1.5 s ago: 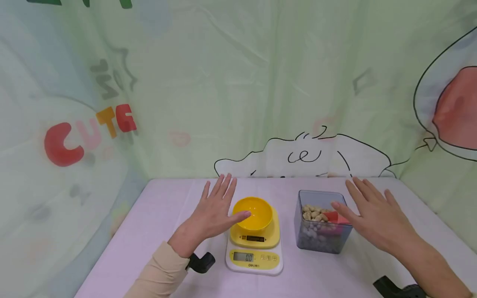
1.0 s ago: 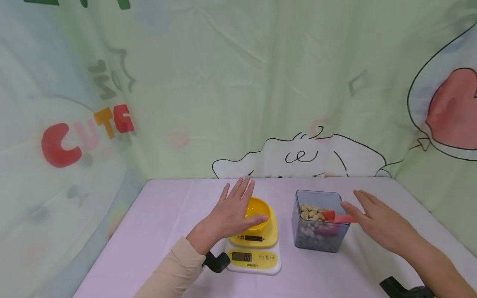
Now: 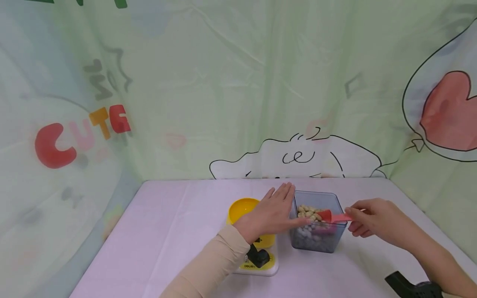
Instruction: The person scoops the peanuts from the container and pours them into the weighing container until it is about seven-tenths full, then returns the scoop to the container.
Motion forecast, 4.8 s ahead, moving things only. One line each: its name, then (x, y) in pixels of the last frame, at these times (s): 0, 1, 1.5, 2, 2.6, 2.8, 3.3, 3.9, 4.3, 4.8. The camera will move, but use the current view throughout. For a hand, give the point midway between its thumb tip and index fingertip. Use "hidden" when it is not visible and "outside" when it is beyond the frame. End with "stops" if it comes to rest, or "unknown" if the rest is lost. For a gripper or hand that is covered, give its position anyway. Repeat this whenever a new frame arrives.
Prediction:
pink plastic scoop: (329, 217) (331, 210) (329, 204) (323, 206) (322, 212) (321, 211) (320, 211) (326, 211) (323, 213) (328, 212)
right hand: (354, 214) (347, 198) (344, 195) (341, 195) (343, 201) (342, 201) (345, 202) (353, 202) (350, 205) (356, 202)

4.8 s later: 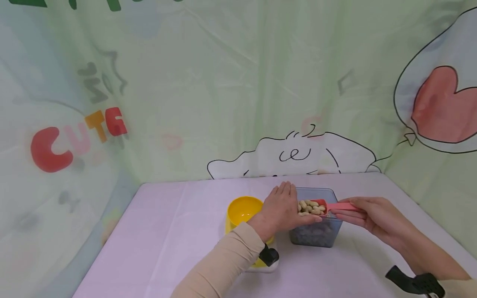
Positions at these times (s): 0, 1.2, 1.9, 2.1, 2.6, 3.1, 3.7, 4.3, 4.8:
pink plastic scoop: (325, 207) (334, 201) (320, 192) (314, 190) (293, 188) (279, 190) (271, 194) (269, 195) (284, 186)
left hand: (316, 201) (313, 198) (274, 196) (265, 197) (252, 204) (250, 209) (251, 210) (252, 211) (253, 205)
right hand: (351, 197) (368, 193) (355, 184) (347, 182) (321, 178) (308, 180) (295, 184) (293, 187) (311, 176)

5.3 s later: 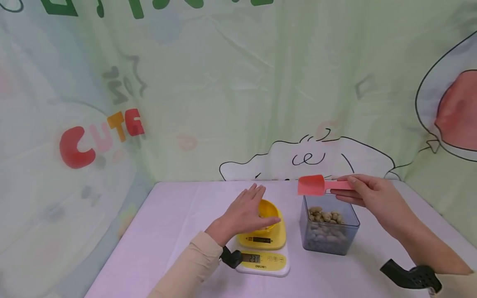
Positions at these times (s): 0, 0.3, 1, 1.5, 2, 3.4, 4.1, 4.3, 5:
pink plastic scoop: (320, 185) (338, 192) (342, 208) (339, 212) (334, 213) (329, 215) (331, 214) (333, 213) (338, 213)
left hand: (282, 203) (299, 201) (324, 204) stops
right hand: (353, 178) (373, 184) (362, 198) (355, 202) (352, 201) (350, 206) (355, 204) (357, 203) (365, 203)

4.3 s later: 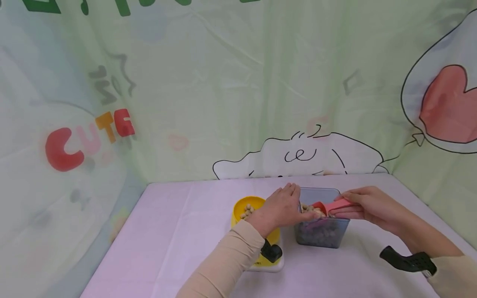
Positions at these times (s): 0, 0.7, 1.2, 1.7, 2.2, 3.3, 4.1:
pink plastic scoop: (325, 208) (330, 207) (335, 204) (337, 202) (340, 198) (323, 193) (298, 192)
right hand: (348, 197) (356, 197) (365, 194) (370, 192) (374, 189) (355, 182) (325, 180)

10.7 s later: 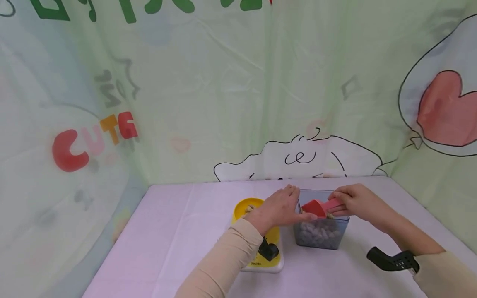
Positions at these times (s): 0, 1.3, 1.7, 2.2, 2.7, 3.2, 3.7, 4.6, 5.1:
pink plastic scoop: (320, 208) (328, 206) (330, 206) (328, 207) (326, 206) (331, 205) (330, 207) (338, 201) (337, 199)
right hand: (341, 199) (354, 195) (355, 195) (353, 196) (353, 196) (359, 193) (360, 196) (370, 192) (369, 189)

